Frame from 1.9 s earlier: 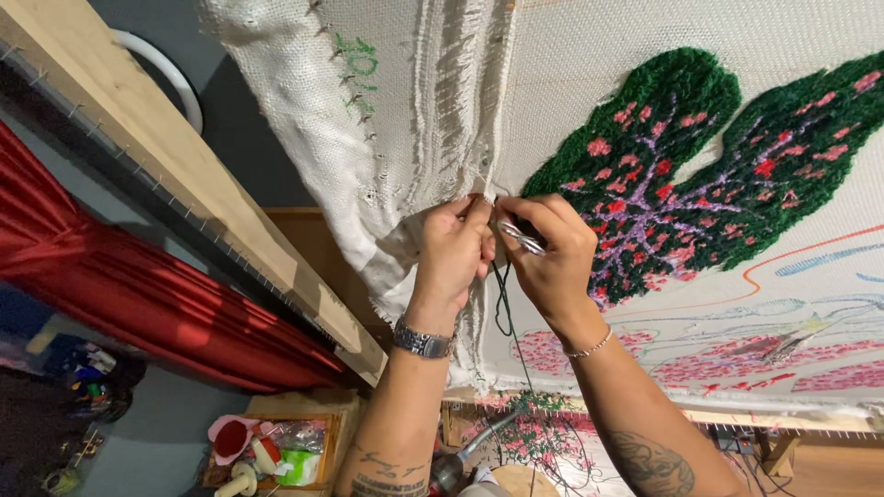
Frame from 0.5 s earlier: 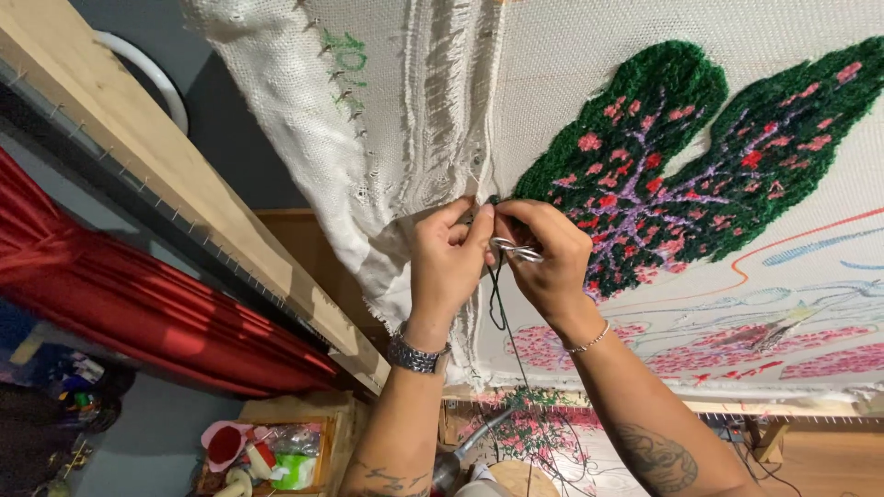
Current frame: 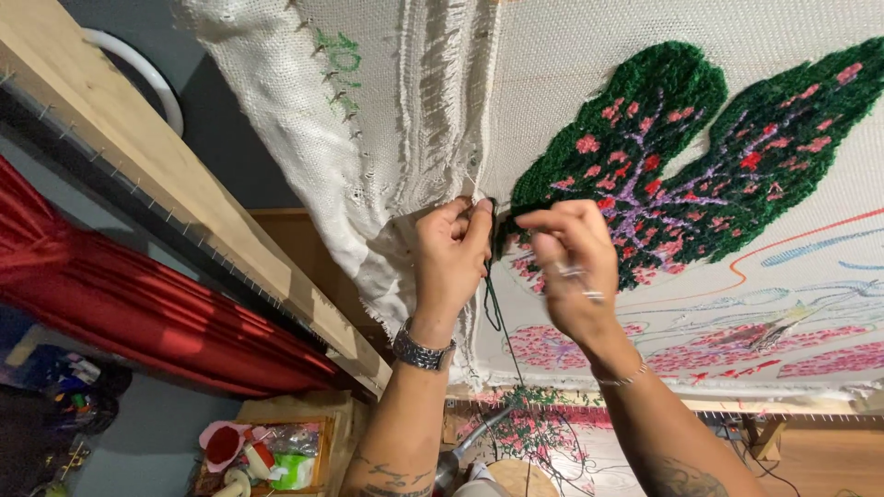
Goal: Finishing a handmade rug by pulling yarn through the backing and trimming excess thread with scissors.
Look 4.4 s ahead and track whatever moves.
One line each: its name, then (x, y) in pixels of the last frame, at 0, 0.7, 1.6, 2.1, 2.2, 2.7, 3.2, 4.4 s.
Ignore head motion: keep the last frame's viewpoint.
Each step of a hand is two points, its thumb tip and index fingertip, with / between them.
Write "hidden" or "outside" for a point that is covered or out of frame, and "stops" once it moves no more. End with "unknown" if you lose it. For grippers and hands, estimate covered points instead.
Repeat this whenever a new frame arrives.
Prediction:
small steel scissors: (570, 276) (594, 239) (589, 234) (574, 230) (586, 232) (586, 235) (580, 244) (573, 240)
left hand: (488, 204)/(492, 223) (492, 213)/(490, 239) (490, 213)/(491, 225) (490, 213)/(486, 217) (491, 213)/(489, 222) (489, 215)/(490, 208) (461, 200)/(487, 235) (481, 201)/(498, 210)
right hand: (526, 233)/(523, 220) (555, 229)/(547, 219) (550, 224)/(545, 214) (528, 220)/(525, 212) (542, 220)/(537, 212) (538, 221)/(535, 212) (533, 221)/(530, 212) (530, 215)/(529, 206)

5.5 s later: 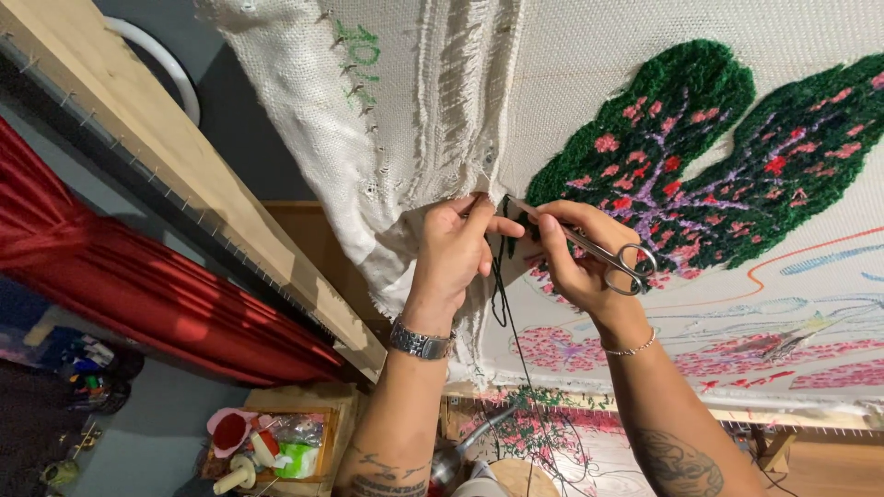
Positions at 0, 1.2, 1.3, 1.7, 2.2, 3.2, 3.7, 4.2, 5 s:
small steel scissors: (587, 243) (615, 237) (620, 234) (647, 210) (565, 239) (457, 372) (530, 260) (522, 236) (531, 222)
dark green yarn strand: (499, 290) (499, 286) (499, 286) (497, 285) (494, 278) (416, 200) (397, 232) (409, 185) (381, 180)
left hand: (490, 198)/(504, 207) (489, 205)/(502, 217) (489, 208)/(502, 220) (489, 211)/(493, 212) (465, 220)/(465, 210) (404, 223)/(424, 227) (348, 226)/(329, 223) (376, 188)/(345, 204) (330, 182)/(289, 216)
right hand: (546, 214)/(545, 207) (592, 204)/(563, 215) (606, 202)/(573, 218) (606, 199)/(593, 241) (527, 227)/(528, 223) (435, 389)/(405, 360) (508, 244)/(493, 252) (505, 215)/(506, 212) (519, 216)/(511, 205)

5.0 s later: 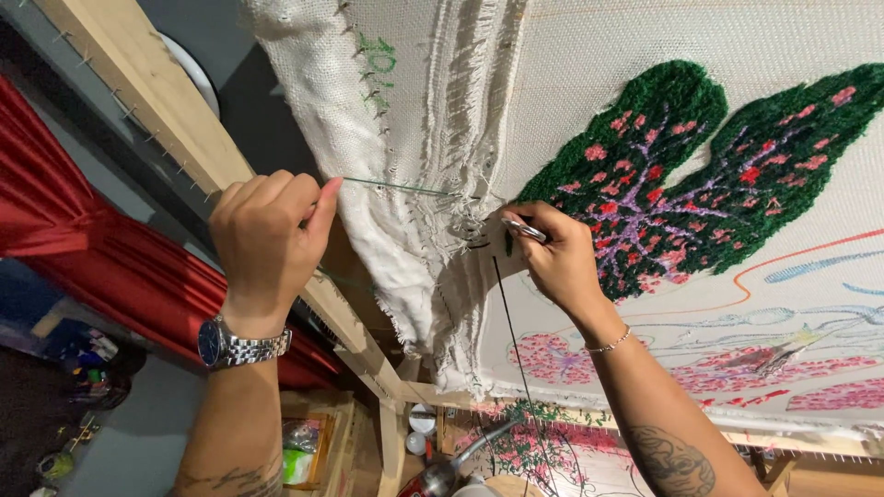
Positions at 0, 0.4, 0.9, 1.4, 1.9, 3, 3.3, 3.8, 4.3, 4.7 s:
small steel scissors: (525, 229) (523, 234) (476, 283) (509, 241) (514, 258) (745, 231) (518, 271) (505, 230) (475, 238) (471, 190)
dark green yarn strand: (387, 185) (393, 212) (408, 267) (478, 224) (470, 289) (575, 227) (500, 285) (487, 290) (481, 295) (478, 285)
left hand: (342, 187)/(304, 215) (350, 225)/(314, 242) (369, 236)/(361, 221) (468, 241)/(458, 192) (455, 241)/(450, 213) (369, 281)/(367, 269) (454, 238)/(477, 237) (451, 205)/(441, 186) (449, 210)/(446, 189) (448, 198)/(450, 198)
right hand: (514, 224)/(507, 213) (508, 229)/(501, 220) (452, 273)/(451, 255) (487, 214)/(484, 188) (481, 237)/(472, 212) (686, 201)/(683, 200) (492, 253)/(497, 233) (476, 220)/(471, 199) (469, 220)/(478, 164) (483, 196)/(480, 184)

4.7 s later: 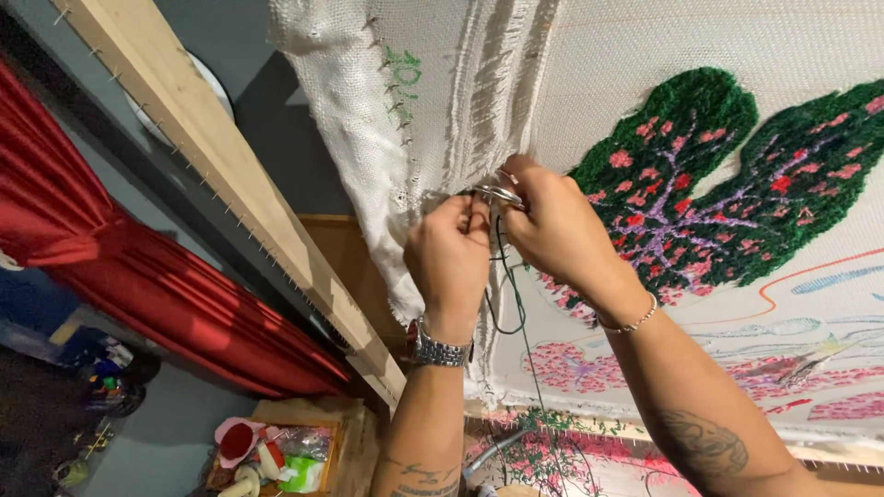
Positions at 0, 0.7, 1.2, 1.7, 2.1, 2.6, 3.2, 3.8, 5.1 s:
small steel scissors: (501, 196) (510, 180) (498, 203) (515, 217) (574, 204) (858, 302) (632, 277) (764, 233) (636, 261)
dark green yarn strand: (506, 293) (509, 289) (508, 287) (509, 283) (510, 277) (708, 230) (563, 229) (660, 214) (542, 240)
left hand: (476, 203)/(477, 203) (483, 204)/(489, 200) (493, 213)/(494, 216) (498, 205)/(508, 195) (494, 219)/(485, 204) (585, 226)/(580, 188) (733, 361)/(743, 344) (649, 254)/(646, 223) (625, 285)/(634, 243)
right hand: (515, 202)/(511, 190) (513, 189)/(513, 199) (507, 211)/(514, 201) (528, 216)/(517, 186) (564, 211)/(558, 193) outside (656, 282)/(625, 253) (724, 228)/(709, 223) (621, 271)/(609, 257)

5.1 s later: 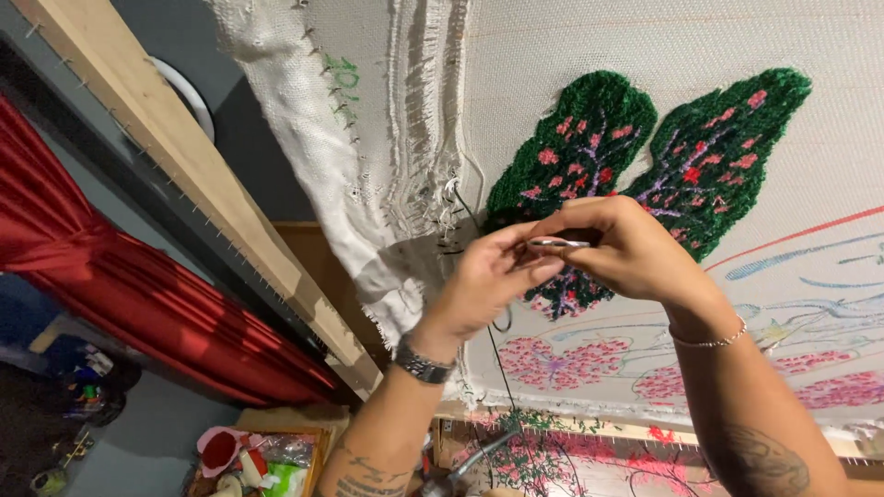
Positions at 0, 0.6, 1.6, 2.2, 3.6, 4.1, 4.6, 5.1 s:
small steel scissors: (558, 243) (532, 228) (539, 182) (525, 111) (477, 158) (563, 207) (539, 234) (528, 234)
dark green yarn strand: (477, 228) (464, 252) (466, 247) (476, 239) (462, 256) (454, 282) (449, 287) (457, 281)
left hand: (550, 265)/(559, 228) (488, 227)/(499, 216) (464, 195)/(460, 183) (468, 178)/(467, 161) (471, 184)/(474, 176) (469, 185)/(461, 174) (470, 189)/(456, 187) (468, 186)/(461, 187)
right hand: (545, 252)/(536, 241) (513, 241)/(497, 218) (528, 208)/(519, 220) (512, 143)/(514, 161) (483, 188)/(484, 153) (535, 205)/(539, 191) (498, 210)/(497, 197) (491, 205)/(490, 194)

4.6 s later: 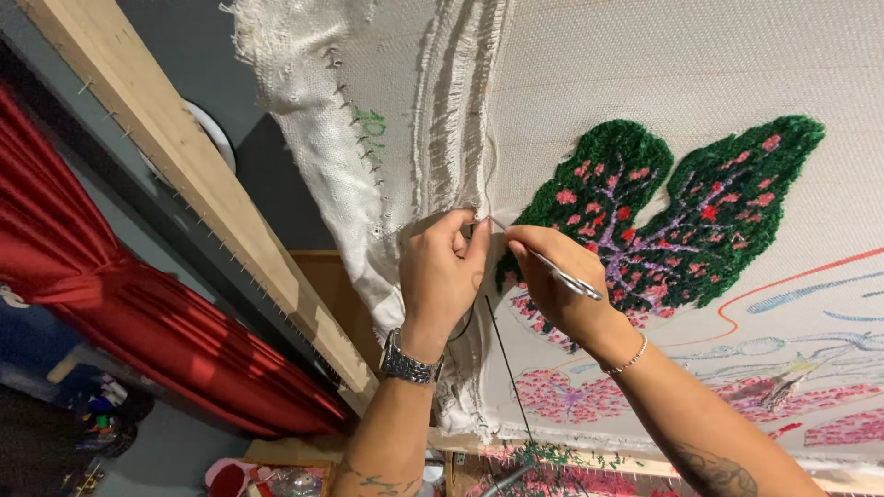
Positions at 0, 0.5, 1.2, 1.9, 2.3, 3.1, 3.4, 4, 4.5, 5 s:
small steel scissors: (555, 271) (544, 270) (538, 257) (531, 245) (532, 254) (509, 258) (516, 255) (550, 266) (562, 265) (564, 247)
left hand: (487, 224)/(473, 222) (485, 222)/(477, 223) (481, 230)/(464, 218) (482, 226)/(473, 218) (482, 224)/(474, 218) (478, 224)/(469, 217) (482, 223)/(475, 217) (481, 221)/(473, 215) (486, 230)/(482, 214) (492, 247)/(492, 242)
right hand: (515, 246)/(514, 234) (508, 241)/(507, 231) (502, 241)/(504, 225) (493, 226)/(501, 219) (494, 234)/(502, 221) (507, 271)/(525, 257) (505, 258)/(525, 267) (567, 276)/(552, 251) (521, 268)/(517, 257) (510, 261)/(508, 255)

